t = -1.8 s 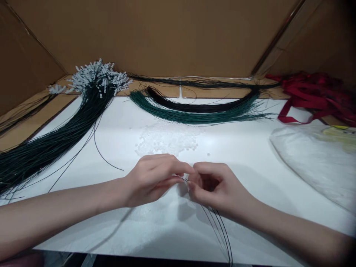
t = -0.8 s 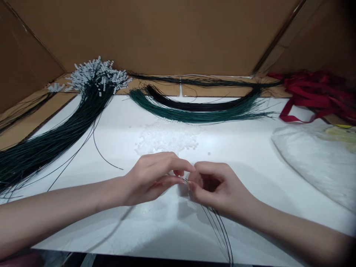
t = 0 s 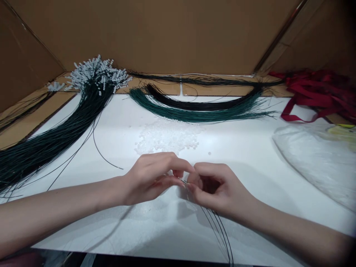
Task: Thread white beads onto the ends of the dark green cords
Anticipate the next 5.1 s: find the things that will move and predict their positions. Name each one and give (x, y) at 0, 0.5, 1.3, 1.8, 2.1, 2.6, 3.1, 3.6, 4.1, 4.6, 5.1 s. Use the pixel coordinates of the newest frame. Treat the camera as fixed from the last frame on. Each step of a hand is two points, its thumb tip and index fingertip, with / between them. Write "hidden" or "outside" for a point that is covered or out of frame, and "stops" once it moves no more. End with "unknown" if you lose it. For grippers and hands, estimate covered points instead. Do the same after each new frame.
left hand: (186, 183)/(192, 173) (188, 189)/(191, 174) (185, 184)/(195, 179) (185, 184)/(193, 179) (186, 186)/(194, 181) (185, 188)/(189, 176) (180, 180)/(187, 171) (183, 183)/(185, 177) (185, 185)/(185, 167) (181, 181)/(185, 166) (181, 179)/(186, 167)
right hand: (190, 193)/(198, 196) (189, 197)/(194, 197) (186, 194)/(196, 197) (187, 198)/(195, 198) (185, 195)/(199, 198) (184, 196)/(193, 194) (185, 196)/(193, 194) (187, 193)/(193, 196) (184, 186)/(192, 193) (183, 185)/(189, 190) (184, 189)/(190, 193)

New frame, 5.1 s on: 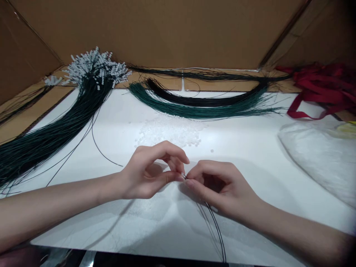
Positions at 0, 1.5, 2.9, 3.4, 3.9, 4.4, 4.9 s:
small bunch of dark green cords: (215, 219) (214, 220) (213, 218) (210, 218) (206, 215) (208, 216) (224, 217)
white bead: (184, 177) (183, 176) (182, 173) (181, 168) (180, 162) (184, 168) (185, 168)
left hand: (182, 178)/(188, 165) (181, 177)/(188, 165) (179, 174)/(190, 164) (177, 173)/(185, 160) (178, 167)/(183, 155) (179, 172)/(188, 166) (178, 173)/(189, 165)
right hand: (185, 188)/(192, 192) (186, 183)/(191, 192) (184, 179)/(187, 179) (182, 187)/(192, 184) (186, 199)/(203, 194) (186, 174)/(192, 186) (184, 172)/(189, 185)

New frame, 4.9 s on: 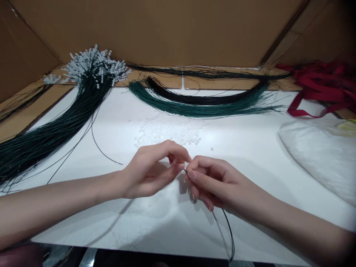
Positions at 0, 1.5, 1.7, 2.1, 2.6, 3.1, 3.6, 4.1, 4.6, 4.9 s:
small bunch of dark green cords: (225, 214) (233, 220) (233, 220) (234, 220) (234, 220) (234, 220) (234, 220) (232, 218) stops
left hand: (179, 171)/(189, 163) (168, 154)/(179, 151) (169, 153)/(180, 151) (168, 150)/(180, 151) (173, 153)/(181, 153) (173, 154)/(182, 157) (173, 154)/(183, 157) (180, 158)/(186, 149) (185, 159)/(183, 144) (185, 160)/(184, 143)
right hand: (184, 170)/(190, 182) (190, 171)/(192, 182) (190, 171)/(192, 182) (190, 171)/(192, 182) (190, 171)/(192, 182) (190, 170)/(191, 181) (190, 170)/(191, 181) (191, 168)/(193, 179) stops

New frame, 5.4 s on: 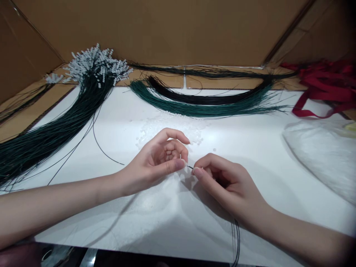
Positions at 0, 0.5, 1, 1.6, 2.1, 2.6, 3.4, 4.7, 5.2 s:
white bead: (186, 164) (186, 164) (186, 164) (187, 165) (187, 164) (187, 164) (188, 164) (190, 168) (190, 171)
left hand: (188, 160)/(188, 144) (187, 162)/(188, 146) (187, 163)/(190, 148) (188, 163)/(191, 150) (189, 163)/(193, 163) (188, 163)/(195, 164) (188, 162)/(194, 164) (192, 171)/(190, 166) (192, 175)/(188, 170)

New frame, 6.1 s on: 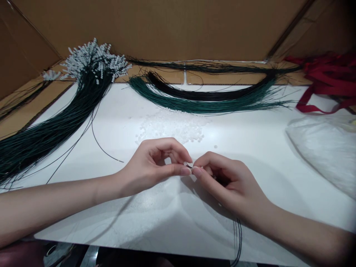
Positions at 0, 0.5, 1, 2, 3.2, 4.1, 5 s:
white bead: (187, 165) (187, 166) (187, 168) (187, 170) (188, 172) stops
left hand: (193, 172)/(191, 164) (190, 177)/(186, 166) (193, 174)/(183, 168) (193, 176)/(183, 173) (193, 176)/(185, 174) stops
right hand: (195, 169)/(195, 180) (193, 169)/(195, 181) (193, 170)/(195, 181) (192, 174)/(199, 187) (191, 175)/(195, 187) (190, 174)/(193, 188) (195, 173)/(200, 186)

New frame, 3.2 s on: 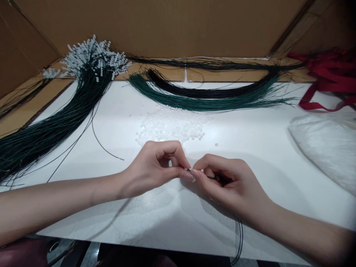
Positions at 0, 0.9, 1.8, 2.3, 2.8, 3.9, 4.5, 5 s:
left hand: (193, 174)/(185, 172) (193, 174)/(186, 173) (195, 176)/(187, 172) (192, 168)/(194, 158) (193, 172)/(195, 162) (190, 176)/(192, 158) stops
right hand: (191, 173)/(196, 185) (191, 172)/(194, 185) (196, 171)/(200, 183) (197, 169)/(199, 181) (191, 176)/(200, 181) (195, 177)/(200, 187) (194, 174)/(198, 187) (196, 173)/(201, 188)

